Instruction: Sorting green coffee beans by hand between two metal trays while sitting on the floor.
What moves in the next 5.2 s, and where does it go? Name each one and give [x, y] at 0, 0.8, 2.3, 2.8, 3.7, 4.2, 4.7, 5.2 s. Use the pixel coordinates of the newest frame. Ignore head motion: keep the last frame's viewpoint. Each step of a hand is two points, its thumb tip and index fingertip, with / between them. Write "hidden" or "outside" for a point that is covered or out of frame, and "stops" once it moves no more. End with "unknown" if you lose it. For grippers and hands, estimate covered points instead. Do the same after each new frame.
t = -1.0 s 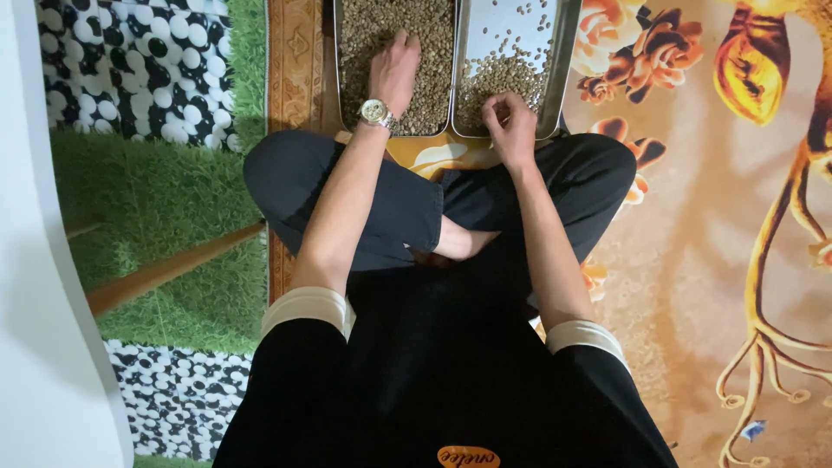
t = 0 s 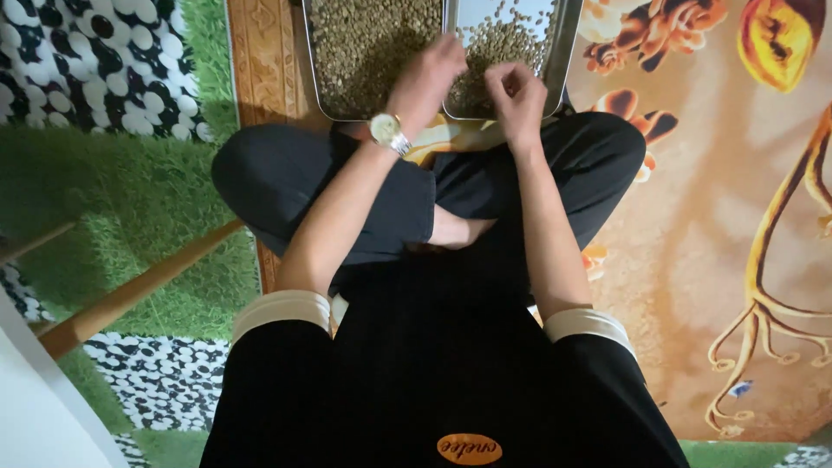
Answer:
green coffee bean: hidden hidden [437, 33] [464, 74] hidden hidden hidden hidden
green coffee bean: hidden hidden hidden hidden hidden [461, 81] [489, 63] hidden
left hand: [454, 64]/[460, 55] [464, 36]/[459, 38] [426, 58]/[433, 48] [459, 78]/[457, 71] [396, 31]/[393, 32] [457, 83]/[455, 78] [428, 6]/[435, 1] [415, 7]/outside
right hand: [491, 74]/[491, 73] [491, 66]/[504, 58] [493, 76]/[496, 75] [465, 77]/[466, 83] [480, 67]/[480, 67] [466, 81]/[467, 87] [487, 69]/[491, 63] [486, 73]/[487, 70]

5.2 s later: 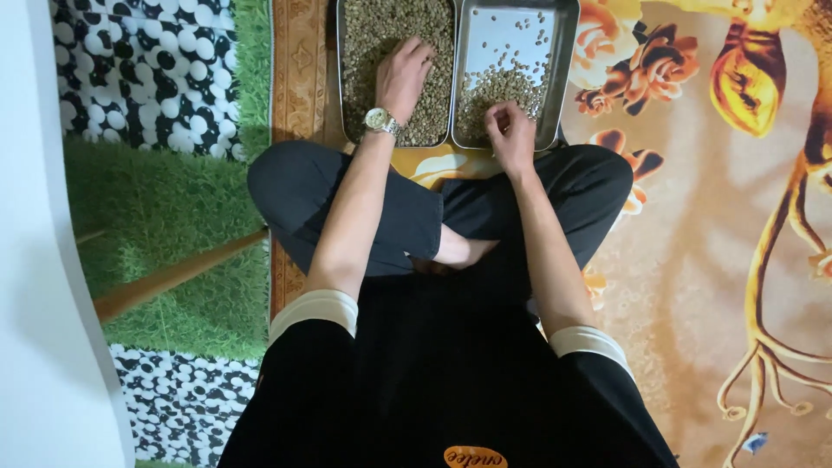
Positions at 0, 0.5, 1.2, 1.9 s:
left hand: [428, 63]/[431, 55] [459, 92]/[458, 86] [428, 58]/[430, 47] [423, 57]/[418, 53]
right hand: [489, 117]/[490, 115] [478, 114]/[479, 114] [482, 113]/[495, 98] [482, 109]/[485, 106]

